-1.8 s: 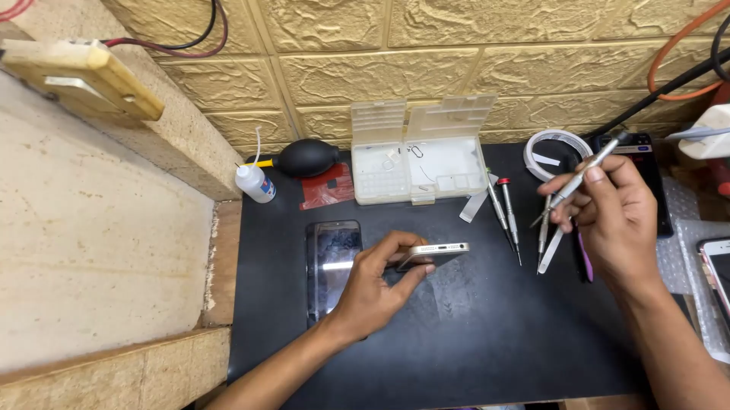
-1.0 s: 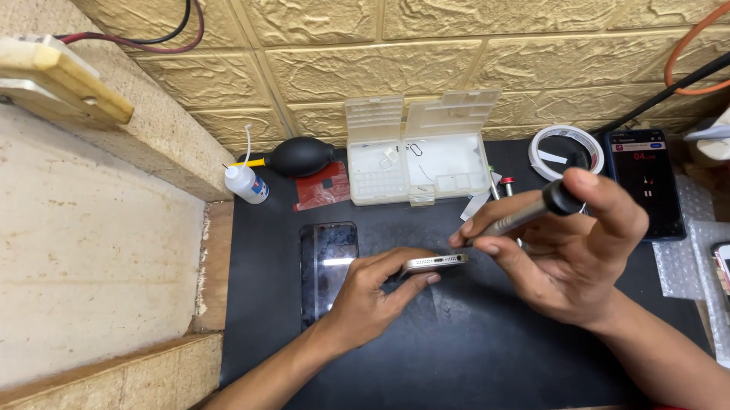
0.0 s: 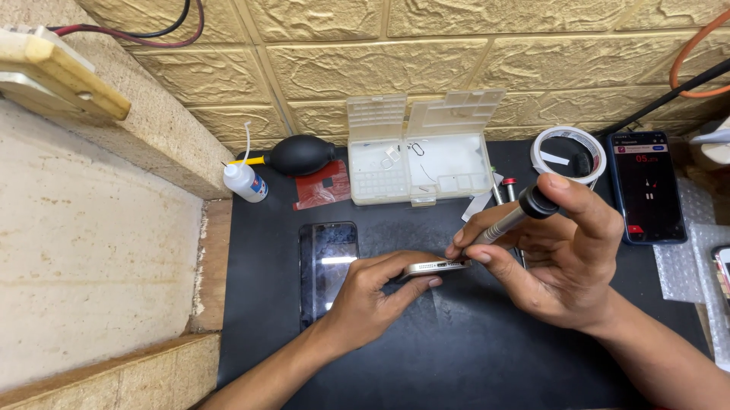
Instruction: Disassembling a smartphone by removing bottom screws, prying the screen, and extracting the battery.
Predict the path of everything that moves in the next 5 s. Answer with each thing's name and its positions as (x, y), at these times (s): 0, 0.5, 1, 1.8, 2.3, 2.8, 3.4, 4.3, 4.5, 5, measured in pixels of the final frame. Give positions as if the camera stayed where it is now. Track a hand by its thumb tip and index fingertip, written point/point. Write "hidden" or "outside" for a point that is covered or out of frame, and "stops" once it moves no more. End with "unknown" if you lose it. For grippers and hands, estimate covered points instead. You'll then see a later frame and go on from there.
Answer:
silver screwdriver with black cap: (502, 225) (494, 238) (500, 229) (499, 235) (500, 228) (503, 230) (505, 227) (504, 225) (512, 216) (464, 247)
right hand: (481, 258)/(550, 190) (472, 261)/(540, 209) (470, 270)/(542, 193) (460, 270)/(546, 206) (486, 256)/(549, 194) (454, 268)/(560, 195) (465, 255)/(556, 194) (460, 254)/(553, 189) (468, 244)/(573, 168) (457, 267)/(451, 256)

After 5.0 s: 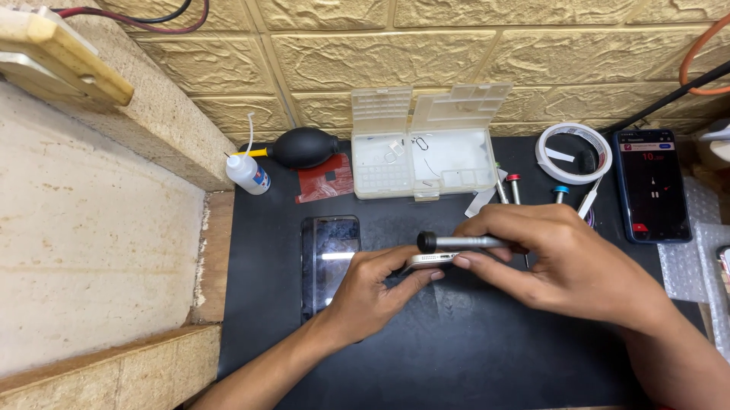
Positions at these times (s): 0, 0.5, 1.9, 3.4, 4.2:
white and gold smartphone: (433, 261) (442, 276) (441, 275) (429, 265) (431, 265)
silver screwdriver with black cap: (468, 243) (501, 233) (515, 207) (481, 232) (485, 227)
right hand: (461, 263)/(454, 251) (477, 241)/(460, 227) (474, 242)/(645, 129) (463, 258)/(519, 205) (469, 251)/(529, 197)

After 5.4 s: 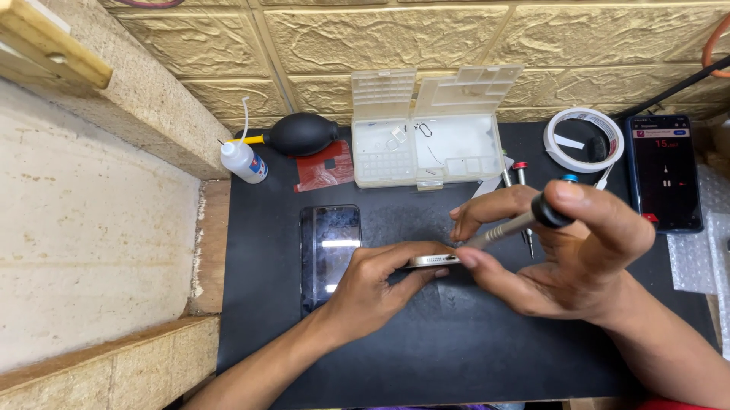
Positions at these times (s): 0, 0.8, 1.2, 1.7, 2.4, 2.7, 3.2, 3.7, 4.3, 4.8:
white and gold smartphone: (432, 262) (437, 258) (434, 258) (435, 259) (426, 263) (413, 269) (454, 292) (453, 292) (443, 276) (444, 277)
silver screwdriver with black cap: hidden hidden hidden hidden (403, 281) (396, 275) (426, 208) (421, 209) (571, 129) (559, 164)
left hand: (442, 272)/(451, 251) (444, 272)/(450, 247) (441, 273)/(446, 242) (440, 272)/(447, 258) (431, 270)/(445, 249) (439, 277)/(443, 258) (426, 291)/(452, 273) (440, 293)/(450, 272) (431, 283)/(449, 257) (436, 283)/(454, 259)
right hand: (461, 252)/(560, 197) (475, 255)/(567, 190) (465, 248)/(571, 176) (452, 263)/(445, 236) (451, 274)/(454, 259) (453, 264)/(452, 250) (442, 216)/(439, 199) (448, 212)/(434, 194) (565, 150)/(569, 156) (537, 177)/(545, 181)

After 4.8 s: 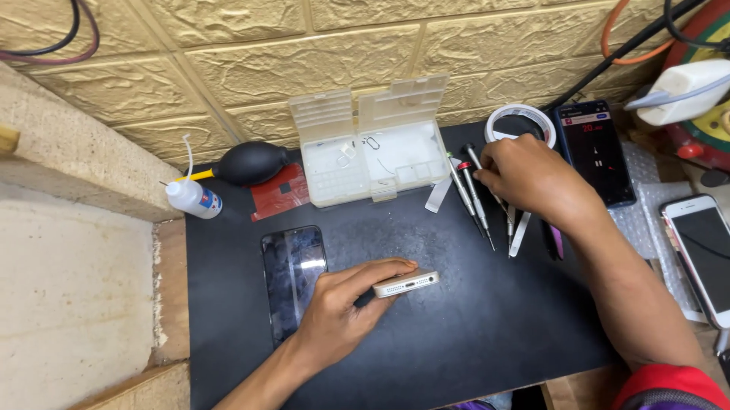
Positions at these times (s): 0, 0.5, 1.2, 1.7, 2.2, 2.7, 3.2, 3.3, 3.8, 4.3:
white and gold smartphone: (403, 284) (397, 279) (397, 279) (398, 279) (395, 271) (390, 265) stops
silver screwdriver with black cap: (478, 165) (470, 178) stops
flat metal pry blade: (439, 192) (439, 192) (447, 188) (452, 184) (485, 209) (480, 210) (470, 311) stops
left hand: (397, 291)/(408, 265) (401, 289)/(406, 265) (401, 290)/(403, 267) (402, 291)/(404, 265) (403, 283)/(405, 252) (399, 275)/(402, 252) stops
right hand: (482, 174)/(490, 177) (480, 194)/(476, 186) (445, 209)/(448, 209) (477, 214)/(453, 213) (490, 210)/(500, 198) (466, 226)/(472, 225) (442, 287)/(431, 279) stops

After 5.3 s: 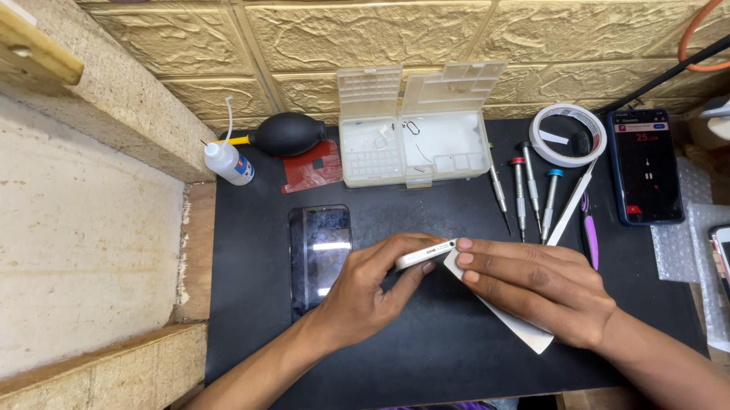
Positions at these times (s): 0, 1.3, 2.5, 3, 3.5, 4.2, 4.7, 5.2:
white and gold smartphone: (424, 255) (425, 263) (404, 250) (404, 295) (407, 298) (431, 259) (435, 257) (439, 255)
flat metal pry blade: (505, 310) (512, 298) (524, 203) (531, 219) (481, 256) (484, 247) (482, 257) (508, 245)
left hand: (429, 266)/(439, 245) (431, 271)/(456, 240) (392, 237)/(409, 211) (419, 248)/(434, 231) (445, 334)/(426, 227) (444, 284)/(444, 224) (445, 284)/(442, 223) (450, 281)/(444, 224)
right hand: (471, 286)/(466, 274) (486, 289)/(465, 267) (487, 222)/(464, 233) (480, 265)/(500, 250) (443, 309)/(472, 274) (454, 287)/(492, 261) (468, 281)/(495, 262) (490, 249)/(518, 253)

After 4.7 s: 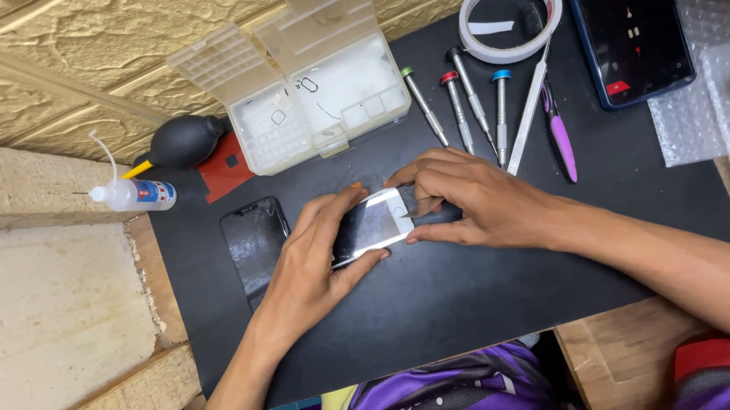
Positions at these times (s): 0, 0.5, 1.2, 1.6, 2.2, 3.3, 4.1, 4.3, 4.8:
white and gold smartphone: (365, 228) (366, 226) (361, 222) (352, 217) (362, 223) (363, 225) (357, 232) (356, 231) (350, 230)
flat metal pry blade: (423, 210) (444, 190) (422, 195) (430, 180) (429, 194) (449, 92) stops
silver tweezers: (528, 112) (528, 112) (528, 112) (528, 112) (528, 112) (523, 131) (514, 104) (459, 168) (478, 197)
left hand: (385, 254)/(359, 190) (390, 249)/(361, 190) (376, 247)/(346, 181) (364, 238)/(340, 178) (380, 248)/(355, 190) (377, 254)/(357, 196) (375, 256)/(360, 200) (375, 255)/(359, 201) (368, 255)/(347, 203)
right hand: (412, 242)/(436, 213) (423, 202)/(454, 198) (411, 241)/(434, 202) (405, 234)/(438, 196) (414, 234)/(434, 200) (520, 111)/(558, 107) (531, 107)/(515, 93) (474, 169)/(453, 167) (471, 215)/(448, 201)

